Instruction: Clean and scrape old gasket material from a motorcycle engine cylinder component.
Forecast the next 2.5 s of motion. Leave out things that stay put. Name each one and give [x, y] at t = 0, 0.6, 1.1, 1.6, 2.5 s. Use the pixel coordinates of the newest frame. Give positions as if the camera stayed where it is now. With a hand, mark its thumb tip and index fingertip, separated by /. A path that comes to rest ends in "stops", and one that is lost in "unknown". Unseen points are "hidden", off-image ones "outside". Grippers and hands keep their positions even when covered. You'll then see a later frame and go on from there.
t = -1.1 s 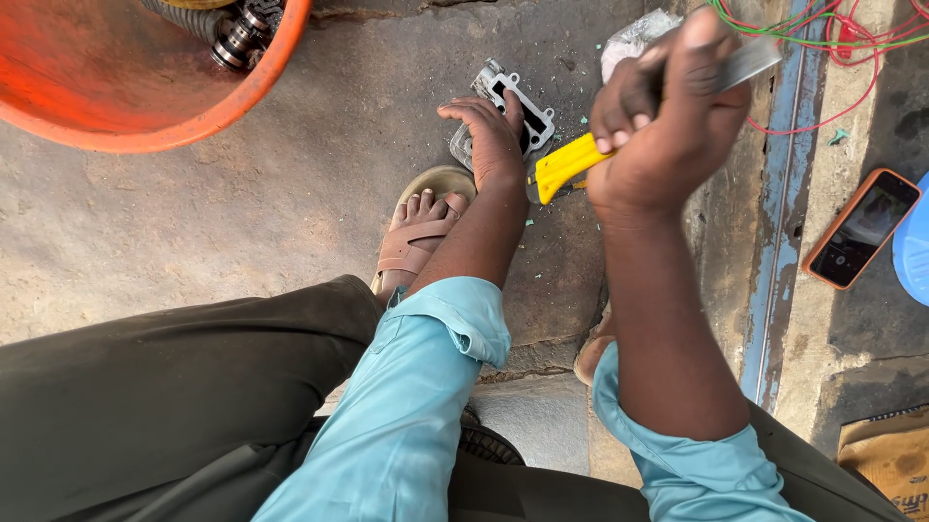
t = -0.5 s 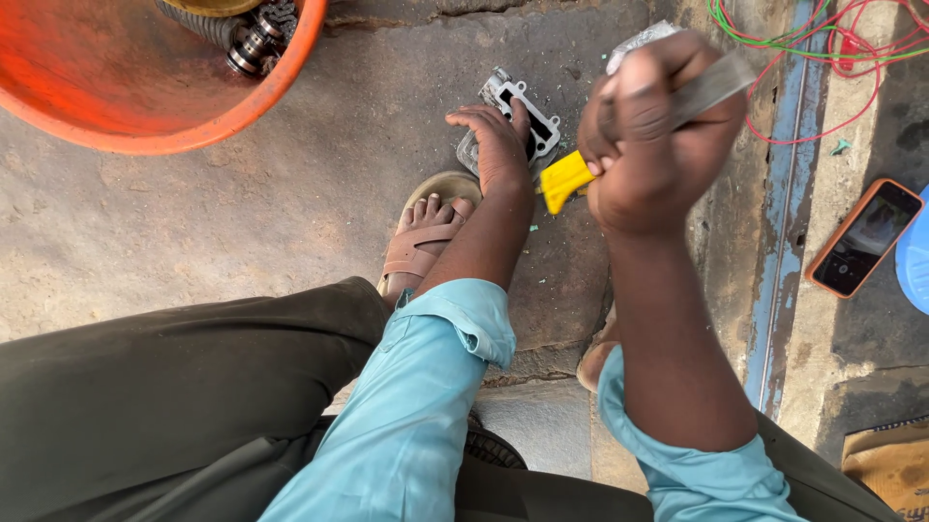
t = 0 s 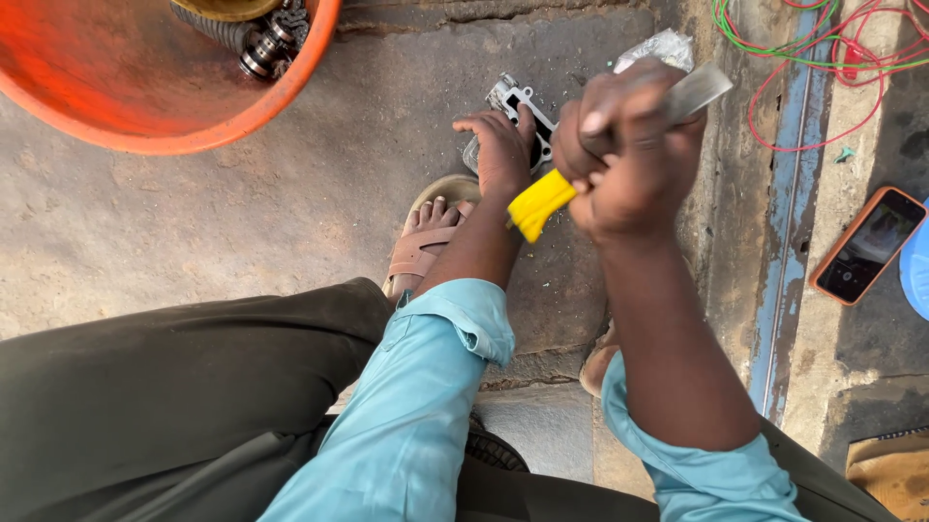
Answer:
yellow utility knife with long blade: [617, 152] [602, 158] [617, 140] [587, 155] [563, 175]
left hand: [510, 151]/[519, 101] [509, 152]/[517, 105] [505, 156]/[519, 101] [500, 164]/[510, 113] [510, 174]/[502, 135]
right hand: [640, 110]/[598, 137] [624, 131]/[590, 150] [605, 96]/[586, 114] [578, 122]/[545, 149] [557, 139]/[535, 147]

